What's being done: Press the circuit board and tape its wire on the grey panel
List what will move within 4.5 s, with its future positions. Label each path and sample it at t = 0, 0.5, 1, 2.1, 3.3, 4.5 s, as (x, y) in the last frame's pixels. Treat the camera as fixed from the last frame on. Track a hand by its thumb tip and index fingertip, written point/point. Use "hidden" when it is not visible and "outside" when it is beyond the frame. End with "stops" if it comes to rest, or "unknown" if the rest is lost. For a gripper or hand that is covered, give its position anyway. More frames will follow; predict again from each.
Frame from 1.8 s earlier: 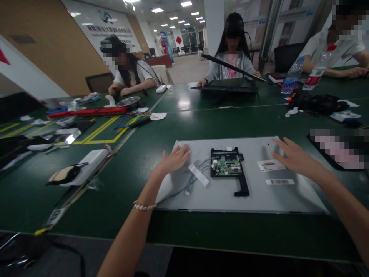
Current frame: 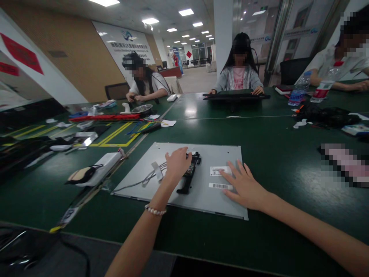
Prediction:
grey metal display panel: (186, 178) (172, 175) (169, 172) stops
green circuit board with black bracket and wire: (187, 166) (163, 164) (163, 163) (162, 163) (165, 148) (165, 151)
long strip of pale tape: (157, 172) (146, 168) (143, 167) (169, 136) stops
left hand: (190, 153)/(188, 149) (191, 155)/(189, 148) (195, 158)/(196, 154) (195, 157)/(195, 151) (171, 148)/(169, 147) (158, 139)/(158, 138)
right hand: (223, 191)/(220, 172) (204, 186)/(205, 168) (201, 183)/(201, 167) (206, 178)/(203, 165) (204, 182)/(202, 171) (203, 182)/(201, 170)

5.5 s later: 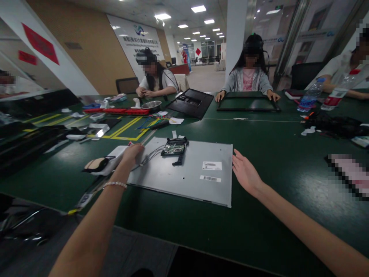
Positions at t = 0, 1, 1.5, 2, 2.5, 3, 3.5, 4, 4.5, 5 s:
grey metal display panel: (183, 169) (270, 184) stops
green circuit board with black bracket and wire: (174, 149) (242, 160) stops
left hand: (149, 140)/(147, 146) (173, 156)/(175, 151) (190, 159)/(189, 154) (198, 163)/(197, 157) (201, 163)/(201, 156) (205, 164)/(204, 156) (206, 167)/(206, 158) (207, 167)/(206, 158) (211, 170)/(209, 158) (222, 171)/(215, 154)
right hand: (237, 156)/(234, 147) (316, 161)/(301, 155) (324, 164)/(315, 158) (325, 167)/(322, 159) (306, 173)/(305, 161) (301, 180)/(299, 167) (300, 183)/(297, 170) (301, 182)/(300, 169) (301, 182)/(301, 168) (302, 180)/(305, 166)

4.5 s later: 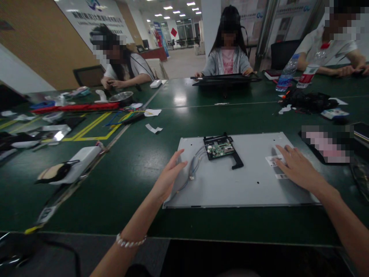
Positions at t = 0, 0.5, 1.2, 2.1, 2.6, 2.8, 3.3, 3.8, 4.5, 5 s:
green circuit board with black bracket and wire: (220, 148) (220, 148) (225, 150) (236, 165) stops
left hand: (187, 162)/(185, 150) (199, 162)/(192, 145) (217, 163)/(213, 134) (220, 177)/(224, 144) (181, 134)/(180, 126) (164, 132)/(158, 126) (159, 130)/(160, 131) (156, 131)/(157, 134) (165, 127)/(160, 130) (159, 130)/(160, 131)
right hand: (276, 160)/(276, 147) (277, 159)/(280, 145) (241, 145)/(237, 135) (245, 144)/(240, 142) (246, 144)/(241, 141) (246, 144)/(241, 142) (246, 144)/(240, 144) stops

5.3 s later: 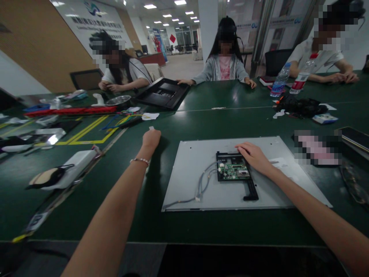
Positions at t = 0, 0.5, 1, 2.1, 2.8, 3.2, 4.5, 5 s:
long strip of pale tape: (152, 128) hidden hidden hidden hidden (216, 152) (210, 165) (207, 173)
left hand: (155, 135)/(156, 137) (181, 140)/(183, 142) (216, 158)/(219, 156) (218, 160)/(222, 159) (216, 155)/(218, 149) (219, 154)/(220, 149) (209, 158)/(210, 157) (208, 168)/(205, 163)
right hand: (240, 149)/(234, 150) (240, 150)/(234, 145) (234, 157)/(228, 147) (243, 151)/(238, 151) (241, 154)/(235, 153) (240, 153)/(235, 154) (232, 164)/(223, 160) (222, 184)/(211, 179)

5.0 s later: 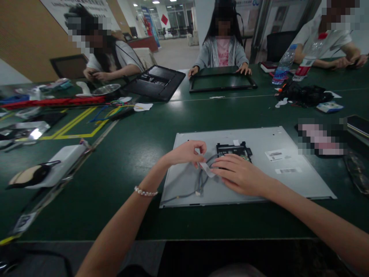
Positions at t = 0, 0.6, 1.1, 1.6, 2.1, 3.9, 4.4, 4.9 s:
long strip of pale tape: (206, 168) (208, 170) (208, 171) (206, 175) (206, 177) (208, 176) stops
left hand: (207, 162)/(203, 156) (211, 163)/(205, 160) (210, 165)/(209, 159) (201, 170)/(201, 168) (196, 171)/(198, 170) (204, 179)/(202, 167) (206, 180)/(204, 168) (205, 182)/(202, 169)
right hand: (223, 179)/(211, 174) (220, 178)/(213, 179) (217, 183)/(208, 180) (217, 183)/(213, 186) (218, 185)/(213, 187) unknown

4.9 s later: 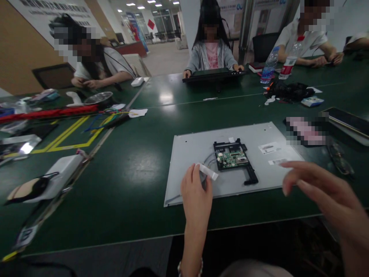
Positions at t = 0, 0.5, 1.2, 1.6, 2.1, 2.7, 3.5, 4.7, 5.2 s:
grey metal display panel: (232, 162) (232, 162) (232, 162) (232, 162) (226, 162) (204, 162) (171, 160) (151, 162) (148, 162)
green circuit board with black bracket and wire: (231, 158) (231, 158) (231, 158) (231, 158) (225, 157) (204, 158) (169, 158) (148, 156) (147, 153)
long strip of pale tape: (208, 172) (212, 174) (212, 174) (211, 173) (200, 171) (178, 173) (139, 171) (113, 168) (113, 167)
short piece of pale tape: (231, 140) (231, 140) (231, 140) (231, 140) (226, 140) (208, 141) (176, 141) (156, 142) (154, 140)
left hand: (206, 178)/(202, 166) (207, 179)/(211, 171) (207, 175)/(208, 173) (207, 174)/(206, 166) (277, 183)/(278, 169) (285, 194)/(289, 175) (285, 198)/(287, 181) (165, 170)/(157, 157) (159, 164)/(154, 154)

